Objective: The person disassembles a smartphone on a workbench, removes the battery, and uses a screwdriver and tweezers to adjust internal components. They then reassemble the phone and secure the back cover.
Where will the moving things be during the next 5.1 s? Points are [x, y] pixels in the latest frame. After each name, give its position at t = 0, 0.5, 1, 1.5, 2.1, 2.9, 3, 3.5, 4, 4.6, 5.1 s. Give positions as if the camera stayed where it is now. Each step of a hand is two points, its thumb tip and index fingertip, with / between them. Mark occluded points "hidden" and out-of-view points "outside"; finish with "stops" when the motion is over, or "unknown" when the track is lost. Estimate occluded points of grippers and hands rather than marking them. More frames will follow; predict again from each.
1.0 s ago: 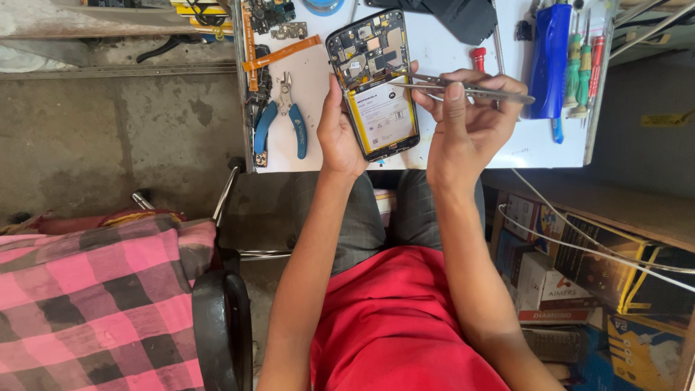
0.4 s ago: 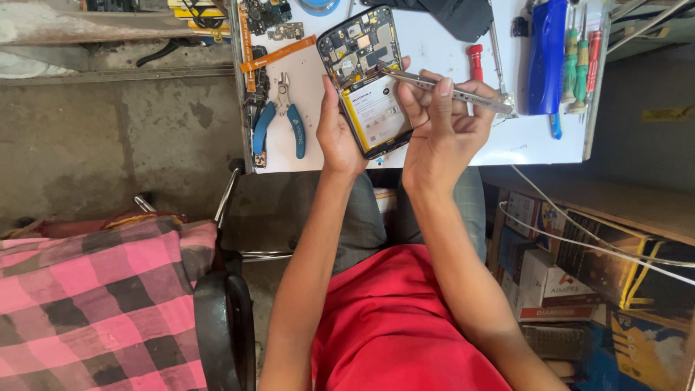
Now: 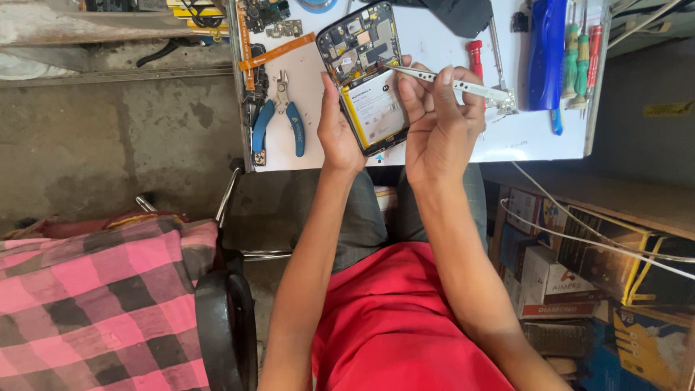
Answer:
opened black smartphone with exposed battery: [367, 79] [379, 85] [380, 86] [389, 94] [391, 99] [395, 94] [394, 91] [391, 92] [387, 90] [393, 93] [400, 92]
metal tweezers: [450, 83] [461, 60] [463, 57] [449, 33] [443, 27] [442, 31] [456, 23] [496, 41] [465, 88] [439, 110] [412, 124]
left hand: [325, 82]/[366, 60] [333, 83]/[372, 62] [334, 84]/[379, 69] [341, 82]/[402, 66] [346, 87]/[407, 74] [348, 76]/[411, 70] [347, 77]/[411, 70] [345, 80]/[408, 72] [345, 90]/[403, 79] [363, 101]/[389, 67] [390, 106]/[392, 62]
right hand: [447, 74]/[447, 70] [456, 59]/[459, 51] [453, 53]/[460, 48] [460, 19]/[449, 23] [450, 16]/[437, 23] [452, 11]/[445, 18] [474, 5]/[471, 8] [491, 39]/[483, 29] [455, 79]/[471, 81] [418, 97]/[433, 96] [402, 96]/[405, 99]

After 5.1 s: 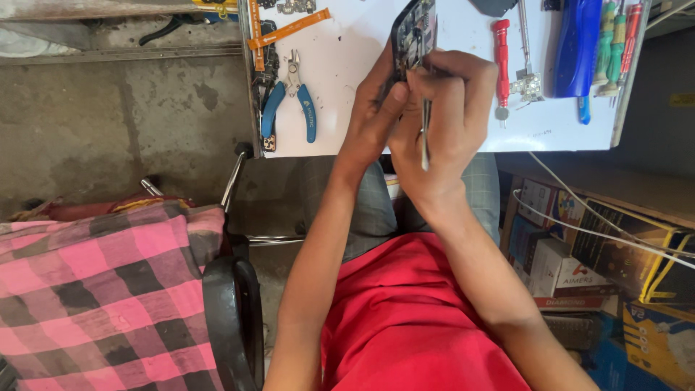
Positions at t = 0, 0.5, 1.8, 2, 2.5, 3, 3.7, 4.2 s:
opened black smartphone with exposed battery: [414, 72] [423, 67] [400, 72] [400, 75] [397, 74] [397, 74] [391, 74] [399, 82]
metal tweezers: [427, 106] [445, 97] [414, 85] [411, 83] [400, 83] [395, 85] [473, 87] [552, 58]
left hand: [403, 87]/[406, 40] [414, 93]/[401, 32] [394, 119]/[405, 31] [403, 114]/[405, 33] [398, 96]/[399, 33] [392, 89]/[394, 30] [348, 67]/[415, 43] [351, 62]/[420, 47]
right hand: [418, 76]/[421, 79] [426, 77]/[433, 66] [386, 126]/[399, 66] [390, 139]/[399, 68] [387, 139]/[391, 65] [382, 132]/[388, 62] [446, 72]/[454, 54] [546, 47]/[531, 54]

